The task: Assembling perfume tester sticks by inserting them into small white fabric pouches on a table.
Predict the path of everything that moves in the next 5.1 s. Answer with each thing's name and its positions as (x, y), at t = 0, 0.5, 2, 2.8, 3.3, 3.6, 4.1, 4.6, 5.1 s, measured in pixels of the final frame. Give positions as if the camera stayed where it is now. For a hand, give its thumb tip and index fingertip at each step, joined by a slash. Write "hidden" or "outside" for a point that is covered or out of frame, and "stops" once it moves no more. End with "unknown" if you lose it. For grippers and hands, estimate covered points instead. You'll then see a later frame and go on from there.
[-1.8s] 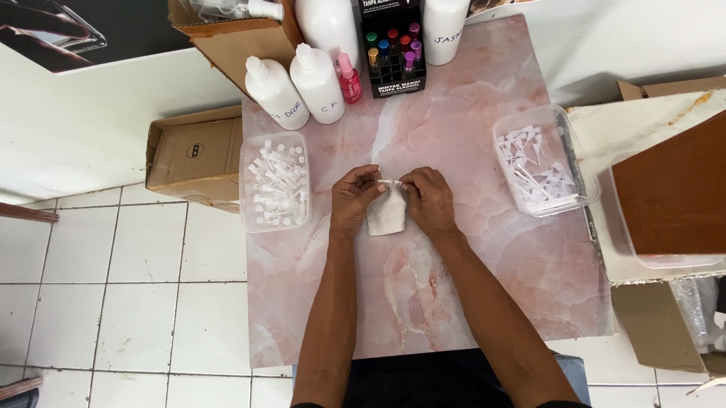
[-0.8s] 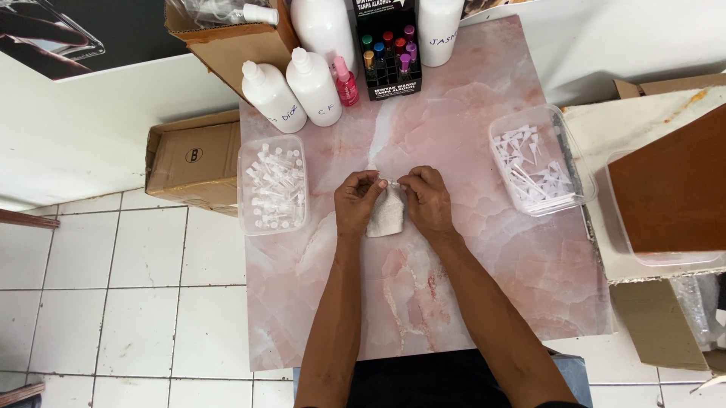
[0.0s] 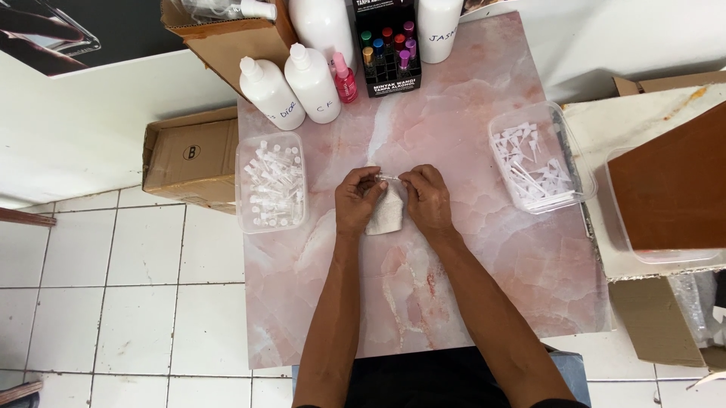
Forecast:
thin white tester stick: (391, 178) (392, 176) (403, 181) (403, 178) (411, 176) (412, 176) (402, 180) (394, 187) (395, 180)
left hand: (388, 181)/(379, 167) (386, 183)/(381, 168) (394, 188)/(391, 176) (395, 188)/(392, 176) (394, 187)/(396, 176) (396, 188)/(396, 177) (387, 183)/(383, 167) (382, 178)/(376, 174) (382, 183)/(384, 168)
right hand: (407, 177)/(401, 179) (407, 176)/(403, 178) (412, 177)/(408, 179) (415, 175)/(409, 178) (428, 171)/(420, 173) (430, 169)/(421, 171) (414, 178)/(408, 179) (402, 188)/(399, 188) (409, 178)/(405, 180)

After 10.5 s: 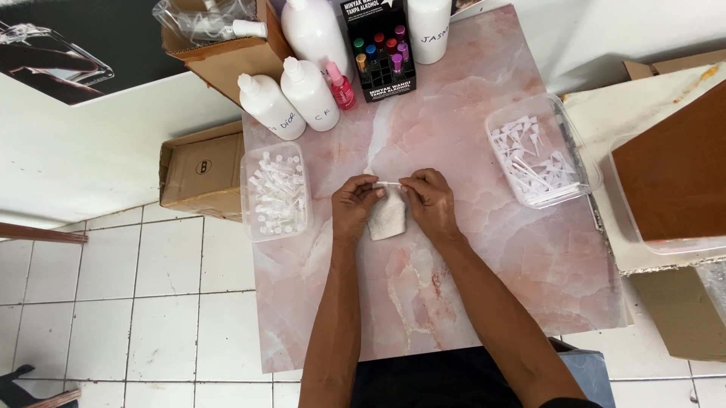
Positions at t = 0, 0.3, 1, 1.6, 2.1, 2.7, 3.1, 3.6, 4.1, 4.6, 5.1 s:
thin white tester stick: (390, 184) (389, 186) (391, 186) (388, 187) (392, 184) (387, 185) (398, 186) (405, 177) (407, 166) (418, 160) (418, 160)
white fabric cloth: (387, 215) (387, 215) (387, 215) (387, 215) (387, 215) (387, 215) (387, 215) (387, 215) (387, 215) (397, 182) (379, 177)
left hand: (385, 190)/(376, 176) (387, 190)/(378, 178) (387, 191)/(380, 178) (385, 190)/(380, 176) (385, 190)/(377, 176) (385, 191)/(378, 178) (385, 191)/(380, 178) (385, 188)/(376, 177) (370, 181)/(361, 166) (379, 183)/(371, 173) (371, 188)/(372, 171)
right hand: (405, 182)/(400, 181) (406, 184)/(399, 185) (403, 184)/(401, 184) (406, 184)/(396, 188) (405, 184)/(402, 181) (403, 188)/(395, 185) (417, 179)/(409, 175) (420, 175)/(423, 168) (398, 188)/(403, 167) (404, 179)/(400, 175) (381, 185)/(375, 176)

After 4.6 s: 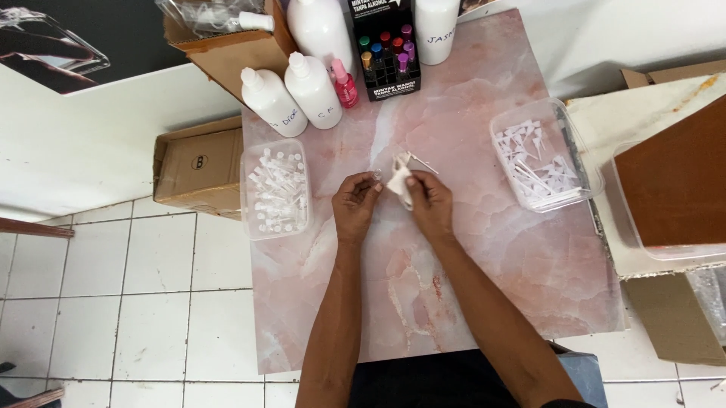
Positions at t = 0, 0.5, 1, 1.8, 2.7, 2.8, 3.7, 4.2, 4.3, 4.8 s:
white fabric cloth: (400, 182) (383, 176) (383, 190) (389, 188) (380, 214) (379, 227) (393, 240) (402, 251) stops
left hand: (382, 183)/(374, 172) (374, 187)/(375, 170) (379, 189)/(383, 181) (373, 182)/(379, 184) (373, 181)/(368, 171) (374, 181)/(369, 171) (385, 182)/(370, 166) (403, 176)/(403, 171) (439, 177)/(442, 171) (518, 185)/(523, 164)
right hand: (408, 179)/(403, 175) (385, 185)/(379, 175) (387, 192)/(379, 177) (385, 194)/(384, 175) (368, 219)/(368, 220) (368, 233)/(368, 234) (388, 269)/(384, 247) (466, 219)/(460, 215) (507, 196)/(499, 191) (528, 154)/(512, 145)

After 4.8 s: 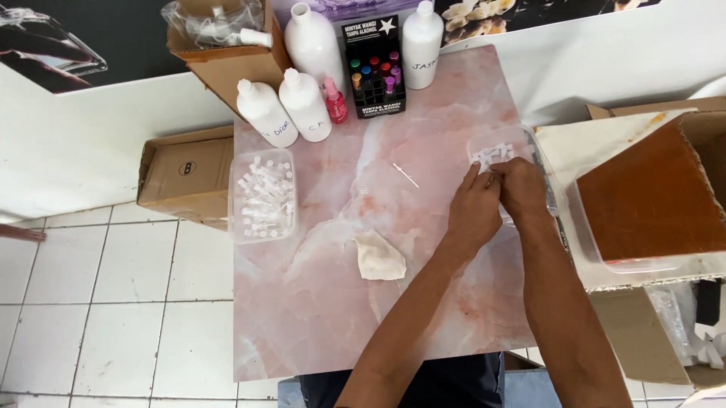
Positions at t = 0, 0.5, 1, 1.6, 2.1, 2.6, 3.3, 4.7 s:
small white plastic stopper: hidden (496, 161) (390, 175) (366, 184) (366, 185) (361, 188) hidden (358, 189)
left hand: (491, 200)/(496, 181) (496, 183)/(499, 169) (393, 179)/(390, 171) (367, 199)/(359, 183) (369, 197)/(364, 184) (367, 198)/(364, 184) (367, 197)/(366, 184) (359, 197)/(351, 179)
right hand: (502, 173)/(487, 164) (498, 160)/(497, 151) (386, 175)/(387, 166) (368, 180)/(367, 176) (371, 181)/(364, 180) (366, 187)/(359, 185) (362, 188)/(358, 187) (368, 196)/(358, 183)

